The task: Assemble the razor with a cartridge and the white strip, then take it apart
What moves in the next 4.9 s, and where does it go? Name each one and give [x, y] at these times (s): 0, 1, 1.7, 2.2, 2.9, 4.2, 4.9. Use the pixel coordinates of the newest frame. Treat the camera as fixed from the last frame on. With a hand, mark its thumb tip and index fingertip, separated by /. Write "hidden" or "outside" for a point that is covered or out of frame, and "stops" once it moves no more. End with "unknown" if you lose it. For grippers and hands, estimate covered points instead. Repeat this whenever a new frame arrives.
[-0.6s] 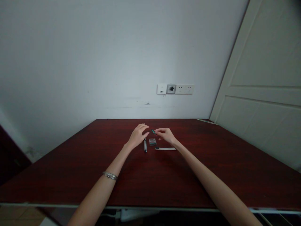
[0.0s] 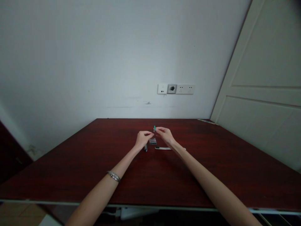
green razor cartridge: [155, 129] [153, 135] [152, 136] [154, 135] [153, 140] stops
left hand: [153, 134]/[153, 134] [151, 138]/[151, 140] [150, 137]/[151, 139] [149, 134]/[148, 134] [152, 145]/[153, 135] stops
right hand: [155, 130]/[154, 130] [157, 133]/[154, 130] [156, 136]/[154, 135] [157, 136]/[157, 136] [157, 140]/[156, 140] [156, 140]/[155, 140] [154, 141]/[155, 142]

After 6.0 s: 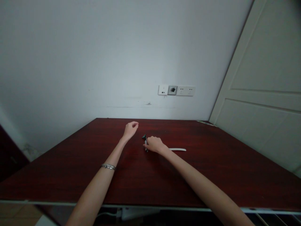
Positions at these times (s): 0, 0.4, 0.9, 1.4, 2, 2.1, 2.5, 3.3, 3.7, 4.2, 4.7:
clear cartridge case: [154, 142] [154, 142] [154, 142] [155, 142] [158, 136] [163, 136] [177, 143] [206, 140] [204, 142] stops
grey and black razor: [145, 143] [145, 139] [186, 136] [197, 140] [203, 144] [202, 140] stops
left hand: [138, 125]/[139, 124] [137, 127]/[139, 125] [151, 143]/[151, 134] [152, 146]/[154, 136] [155, 140]/[157, 131] [160, 141]/[163, 131] [173, 150]/[175, 133] [165, 143]/[166, 142] [163, 144]/[164, 143] [158, 142]/[160, 142] [157, 139]/[160, 138]
right hand: [144, 145]/[148, 144] [145, 145]/[147, 143] [185, 140]/[189, 143] [196, 144]/[201, 147] [195, 140]/[195, 139] [190, 141]/[188, 136] [181, 152]/[176, 135] [209, 144]/[204, 136] [206, 145]/[200, 137] [207, 146]/[199, 137] [183, 144]/[177, 143]

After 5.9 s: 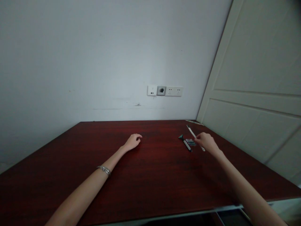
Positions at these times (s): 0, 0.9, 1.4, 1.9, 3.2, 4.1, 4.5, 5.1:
grey and black razor: [186, 143] [186, 143] [186, 143] [186, 143] [186, 143] [177, 139] [152, 140] [138, 141]
long white strip: [196, 137] [198, 144] [201, 148] stops
left hand: [139, 139]/[143, 137] [137, 139]/[139, 139] [135, 141]/[134, 140] [134, 141]/[132, 137] unknown
right hand: [195, 140]/[195, 141] [199, 144]/[200, 143] [169, 135]/[171, 136] [148, 140]/[147, 139] [183, 137]/[187, 140] [177, 138]/[181, 144] [155, 137]/[160, 141] [157, 134]/[162, 139]

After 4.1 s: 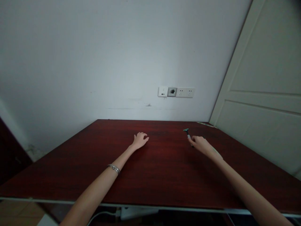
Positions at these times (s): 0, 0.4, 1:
grey and black razor: [189, 137] [167, 133] [152, 135]
left hand: [148, 137]/[147, 136] [165, 131]/[163, 134] [153, 132]/[151, 138]
right hand: [188, 138]/[192, 145] [166, 135]/[170, 139] [169, 132]/[172, 138]

